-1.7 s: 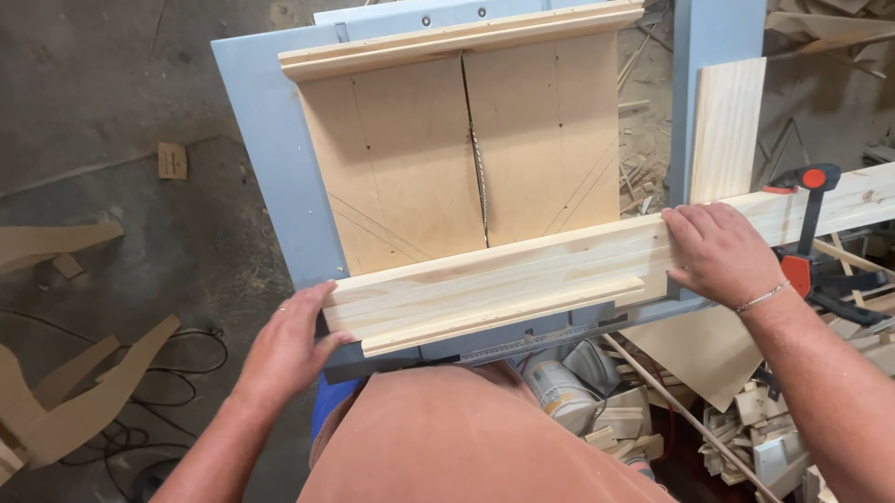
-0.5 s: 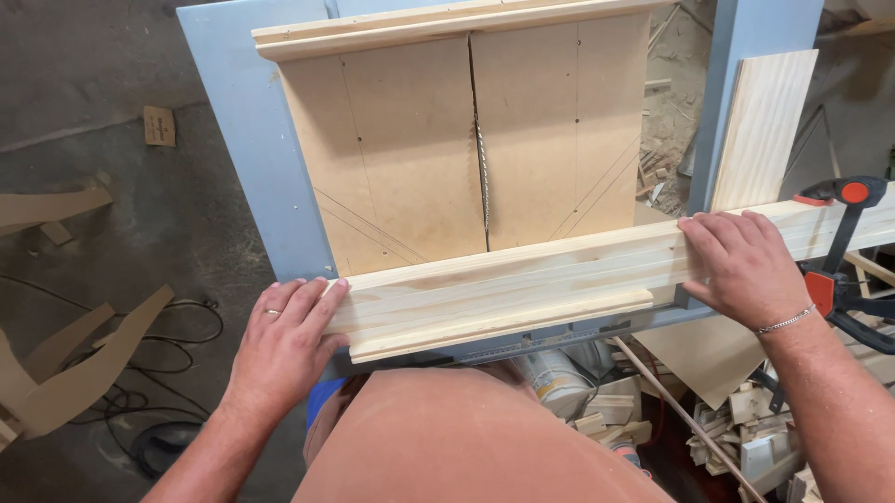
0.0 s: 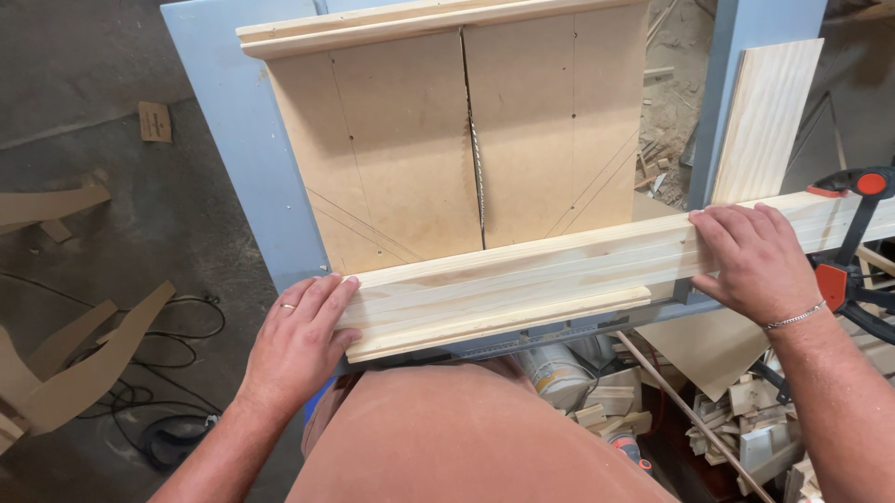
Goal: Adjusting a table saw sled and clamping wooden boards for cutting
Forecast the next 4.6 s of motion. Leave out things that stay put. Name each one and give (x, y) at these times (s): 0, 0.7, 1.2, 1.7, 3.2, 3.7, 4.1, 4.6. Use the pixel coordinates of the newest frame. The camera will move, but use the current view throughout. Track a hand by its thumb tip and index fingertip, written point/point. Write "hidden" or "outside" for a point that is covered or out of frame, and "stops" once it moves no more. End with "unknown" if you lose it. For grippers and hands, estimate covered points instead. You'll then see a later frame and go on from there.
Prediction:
clamped stack of long pine boards: (629, 258) (614, 260) (607, 260) (607, 262) (607, 262) (622, 257) stops
left hand: (350, 334)/(350, 282) (362, 338)/(338, 283) (394, 344)/(409, 302) (391, 340)/(414, 300) (404, 340)/(414, 297) (398, 341)/(413, 295) (404, 339)/(414, 296) (389, 332)/(424, 292)
right hand: (700, 280)/(697, 217) (680, 282)/(673, 221) (681, 279)/(670, 220) (684, 280)/(675, 220) (685, 277)/(676, 221) (700, 278)/(693, 215) (703, 278)/(699, 215) (704, 282)/(701, 213)

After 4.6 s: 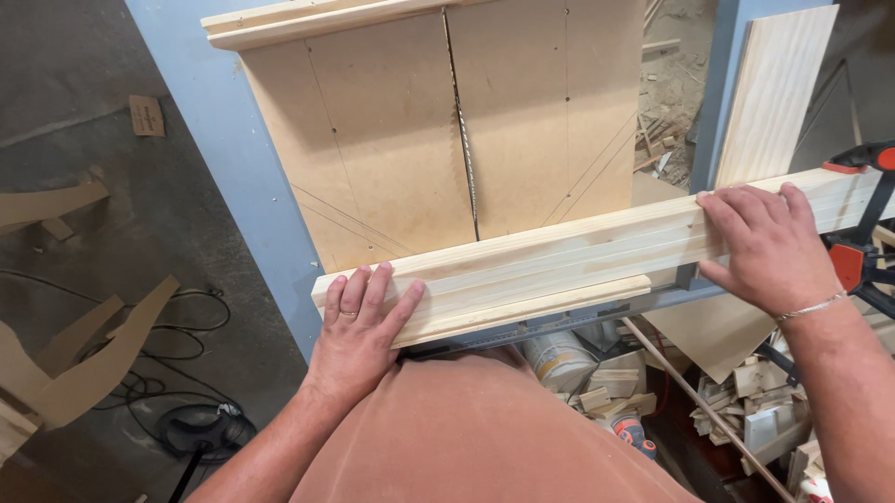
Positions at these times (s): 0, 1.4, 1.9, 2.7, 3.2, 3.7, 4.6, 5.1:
clamped stack of long pine boards: (626, 246) (626, 215) (632, 224) (632, 221) (630, 220) (631, 216) (642, 233) (629, 218)
wooden table saw sled: (461, 145) (462, 111) stops
left hand: (385, 328)/(418, 287) (406, 291)/(420, 267) (387, 312)/(418, 268) (393, 303)/(423, 281) (404, 302)/(422, 279) (406, 299)/(423, 279) (406, 320)/(399, 284) (412, 316)/(402, 280)
right hand: (708, 270)/(705, 199) (560, 266)/(549, 209) (643, 269)/(651, 184) (684, 240)/(679, 180) (682, 239)/(679, 182) (682, 239)/(678, 183) (528, 312)/(511, 261) (520, 297)/(495, 263)

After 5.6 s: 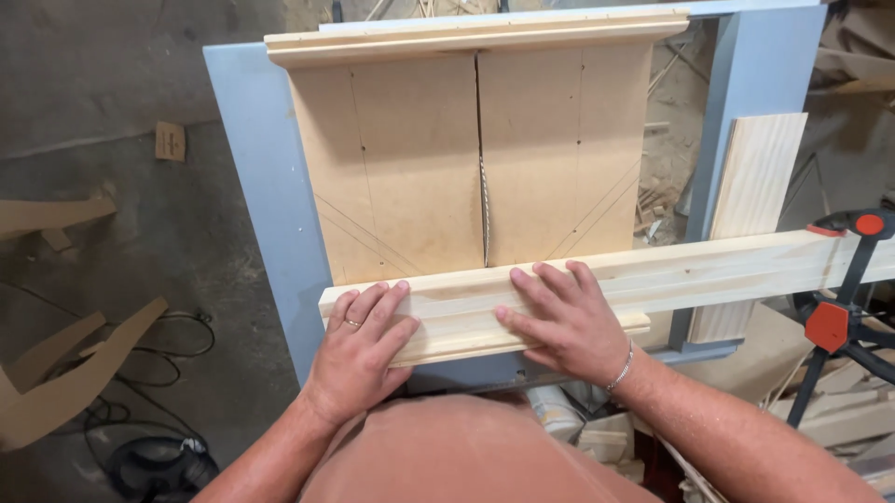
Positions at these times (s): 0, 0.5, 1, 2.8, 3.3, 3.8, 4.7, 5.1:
clamped stack of long pine boards: (626, 281) (609, 292) (593, 316) hidden hidden (594, 331) (673, 355) (685, 343)
black metal C-clamp: hidden hidden hidden outside outside outside (379, 270) (394, 280)
left hand: (404, 361)/(410, 327) (357, 347)/(320, 290) (353, 341)/(330, 296) outside outside outside (283, 292)/(336, 299) (300, 297)/(352, 305)
right hand: (519, 345)/(503, 312) (513, 353)/(494, 322) (480, 358)/(448, 332) unknown

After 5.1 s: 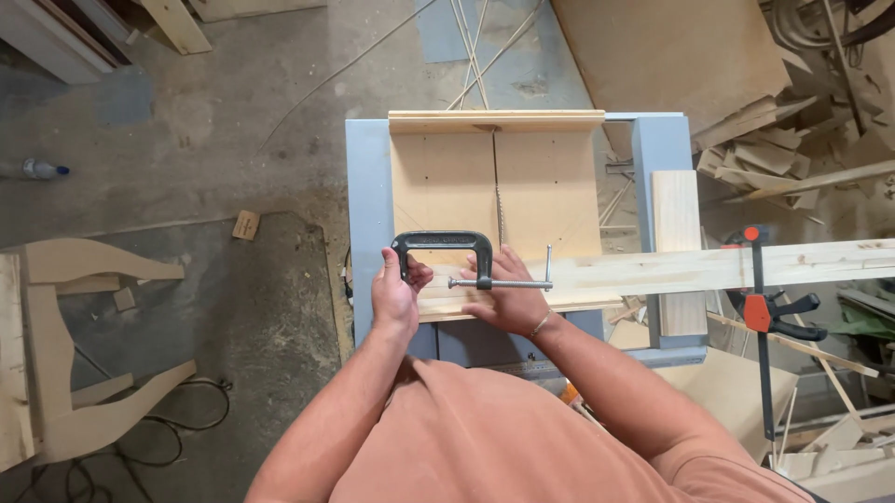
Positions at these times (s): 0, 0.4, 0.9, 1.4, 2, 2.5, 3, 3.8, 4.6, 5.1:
black metal C-clamp: (445, 243) (452, 237) (400, 265) (357, 285) (349, 291) (347, 269) (342, 271) (340, 261) (347, 267) (352, 270)
left hand: (383, 249)/(414, 263) (391, 248)/(422, 261) (392, 255)/(400, 283) (342, 271)/(363, 296) (335, 278)/(358, 301) (328, 258)/(353, 280) (337, 260)/(358, 282) (327, 254)/(346, 279) (335, 263)/(353, 285) (343, 265)/(362, 289)
right hand: (464, 310)/(462, 274) (555, 242)/(536, 242) (452, 215)/(447, 208) (346, 196)/(371, 206) (354, 185)/(374, 212) (350, 186)/(364, 195) (322, 163)/(340, 185) (344, 178)/(369, 181) (344, 184)/(353, 195) (345, 171)/(384, 200)

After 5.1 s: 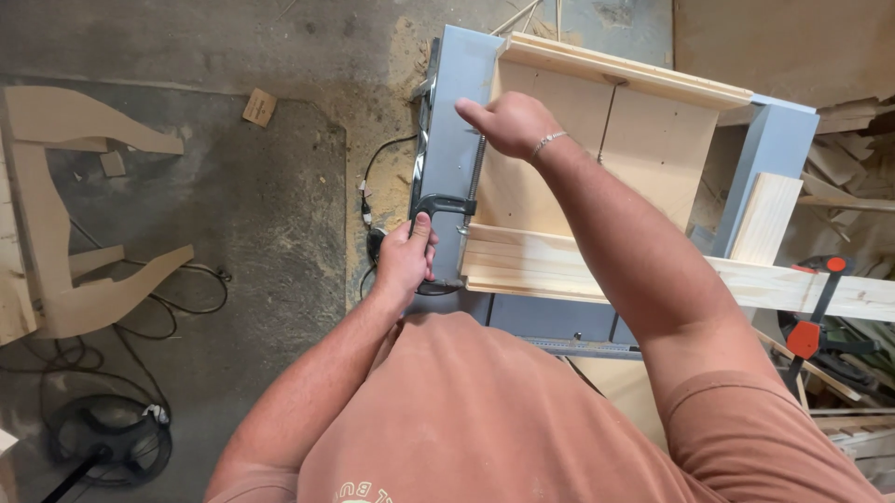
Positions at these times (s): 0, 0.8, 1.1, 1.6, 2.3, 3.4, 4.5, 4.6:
right hand: (456, 104)/(487, 148) (485, 115)/(530, 143) (483, 111)/(516, 150) (460, 109)/(493, 130) (470, 132)/(450, 132) (461, 117)/(486, 136) (466, 132)/(455, 136) (468, 130)/(445, 121)

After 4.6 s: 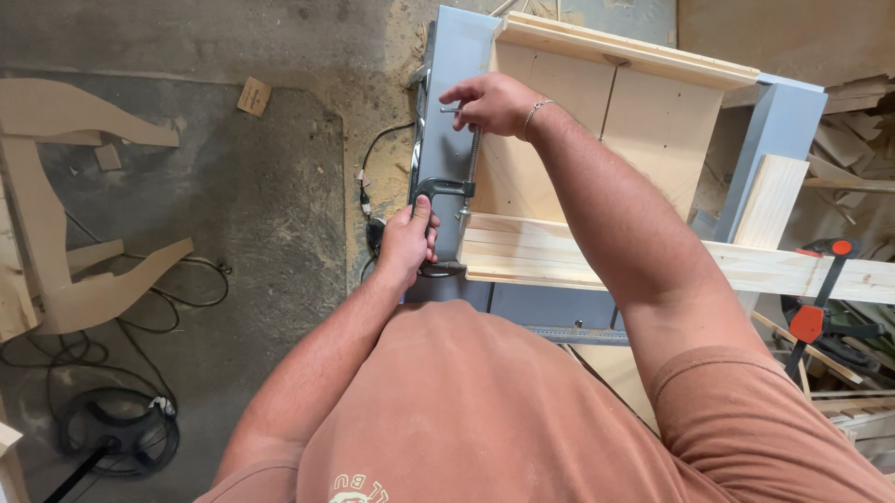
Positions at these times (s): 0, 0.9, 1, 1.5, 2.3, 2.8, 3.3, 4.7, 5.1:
right hand: (465, 113)/(441, 104) (453, 103)/(478, 119) (454, 104)/(448, 99) (451, 102)/(486, 123) (469, 111)/(460, 113) (451, 104)/(496, 114) (453, 110)/(468, 116) (478, 135)/(480, 128) (478, 131)/(507, 132)

